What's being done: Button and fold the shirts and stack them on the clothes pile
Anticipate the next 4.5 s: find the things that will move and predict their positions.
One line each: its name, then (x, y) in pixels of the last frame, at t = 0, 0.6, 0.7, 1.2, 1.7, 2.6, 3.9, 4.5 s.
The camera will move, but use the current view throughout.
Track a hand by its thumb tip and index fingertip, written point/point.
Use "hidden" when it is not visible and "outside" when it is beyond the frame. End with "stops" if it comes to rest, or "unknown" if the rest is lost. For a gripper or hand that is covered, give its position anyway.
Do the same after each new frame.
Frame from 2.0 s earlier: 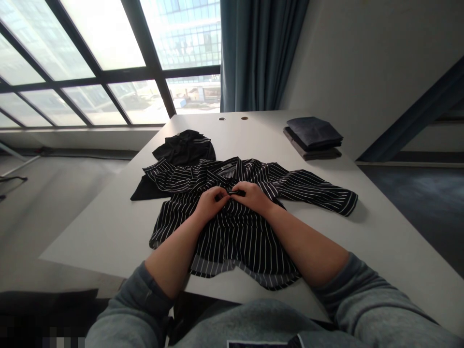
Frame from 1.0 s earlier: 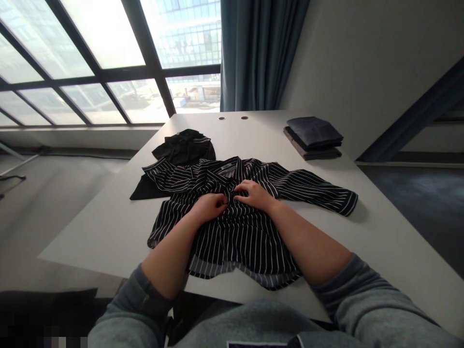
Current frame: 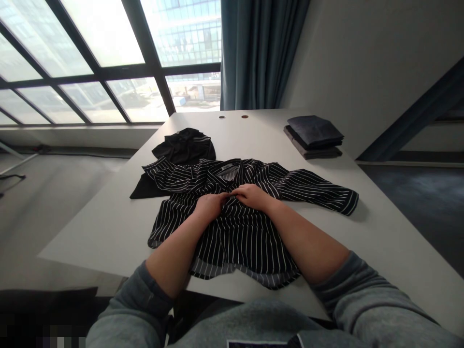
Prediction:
left hand: (225, 201)/(230, 196) (223, 191)/(225, 191) (225, 192)/(226, 192) (229, 195)/(228, 194) (230, 199)/(229, 200) (228, 208)/(230, 207) (229, 195)/(228, 196) (228, 198)/(228, 197)

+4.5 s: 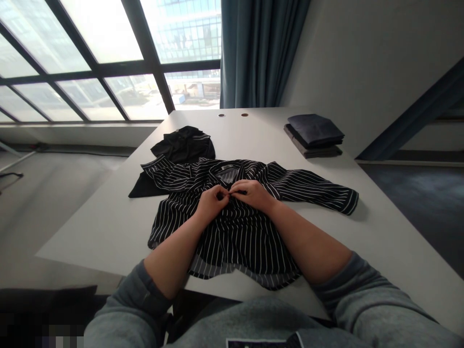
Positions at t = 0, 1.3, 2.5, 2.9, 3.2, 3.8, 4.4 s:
left hand: (227, 197)/(228, 196) (227, 195)/(227, 194) (227, 194)/(225, 191) (230, 194)/(229, 194) (230, 195)/(226, 192) (227, 194)/(228, 195) (186, 174)/(186, 175)
right hand: (233, 193)/(229, 195) (235, 193)/(231, 193) (234, 193)/(230, 193) (235, 191)/(232, 191) (233, 191)/(232, 191) (234, 189)/(232, 188) (266, 190)/(262, 183)

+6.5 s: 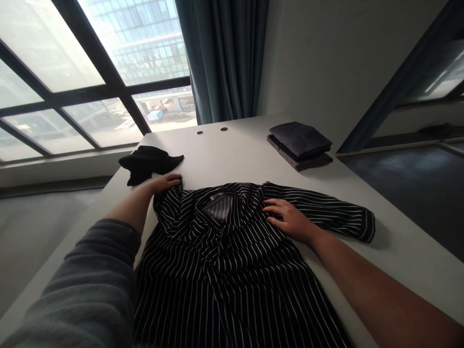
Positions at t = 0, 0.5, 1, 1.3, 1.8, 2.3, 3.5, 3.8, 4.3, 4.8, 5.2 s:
black shirt with white stripes: (230, 257) (228, 256) (225, 249) (227, 248) (225, 230) (225, 226) (219, 246) (226, 251) (230, 273) (228, 263) (223, 240)
right hand: (268, 217)/(261, 211) (271, 211)/(266, 204) (277, 196)/(276, 193) (241, 184)/(242, 181) (240, 160)/(240, 157) (237, 164)/(238, 165) (317, 339)/(299, 318) (357, 310)/(337, 301) outside (351, 307)/(338, 297) (334, 217)/(330, 206)

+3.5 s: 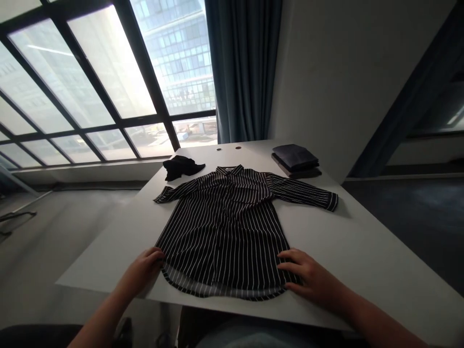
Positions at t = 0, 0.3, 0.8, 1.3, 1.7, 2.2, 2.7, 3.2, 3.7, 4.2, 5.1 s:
black shirt with white stripes: (225, 218) (229, 214) (230, 224) (230, 229) (229, 225) (231, 229) (232, 228) (233, 222) (230, 221) stops
left hand: (162, 261)/(164, 260) (160, 259)/(163, 257) (154, 277)/(154, 280) (169, 263)/(170, 264) (171, 211)/(167, 205) (164, 182)/(161, 186) (158, 190)/(154, 191) (154, 211)/(152, 207) (152, 212)/(156, 203) (151, 208)/(151, 202) (162, 273)/(166, 272)
right hand: (286, 283)/(276, 270) (309, 255)/(297, 250) (326, 271)/(315, 271) (308, 257)/(304, 257) (317, 214)/(318, 208) (321, 217)/(321, 211) (322, 216)/(320, 211) (230, 187)/(227, 184) (213, 182)/(215, 176) (213, 181)/(216, 175) (279, 215)/(274, 207)

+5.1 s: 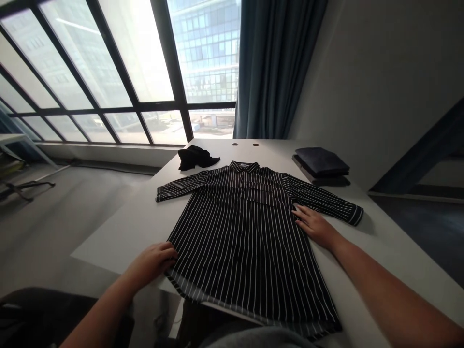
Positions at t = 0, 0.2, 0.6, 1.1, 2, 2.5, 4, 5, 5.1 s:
left hand: (172, 263)/(176, 262) (167, 269)/(171, 265) (169, 265)/(175, 263) (168, 256)/(169, 258) (163, 276)/(165, 279) (217, 205)/(216, 202) (249, 175)/(245, 171) (251, 196)/(251, 186) (242, 221)/(245, 209)
right hand: (297, 222)/(292, 213) (293, 250)/(284, 236) (323, 311)/(310, 303) (339, 306)/(325, 302) (316, 307)/(304, 286) (281, 206)/(279, 198) (276, 186)/(276, 182) (281, 180)/(280, 178) (285, 181)/(281, 179)

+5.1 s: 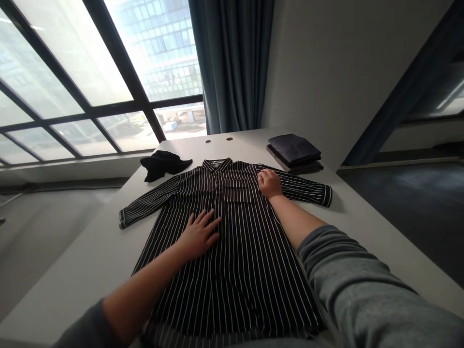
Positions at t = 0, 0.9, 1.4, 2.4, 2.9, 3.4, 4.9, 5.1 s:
black shirt with white stripes: (225, 228) (217, 227) (216, 229) (215, 238) (215, 238) (215, 238) (215, 235) (217, 234)
left hand: (218, 233)/(221, 217) (129, 307)/(139, 297) (113, 301)/(117, 302) (196, 313)/(204, 286) (194, 325)/(199, 318) (194, 327)/(197, 329) (153, 304)/(158, 289) (149, 305)/(153, 291)
right hand: (260, 177)/(257, 175) (307, 319)/(291, 306) (323, 306)/(309, 300) (292, 318)/(277, 284) (303, 316)/(284, 302) (303, 316)/(284, 301) (306, 327)/(299, 327) (311, 281)/(305, 281)

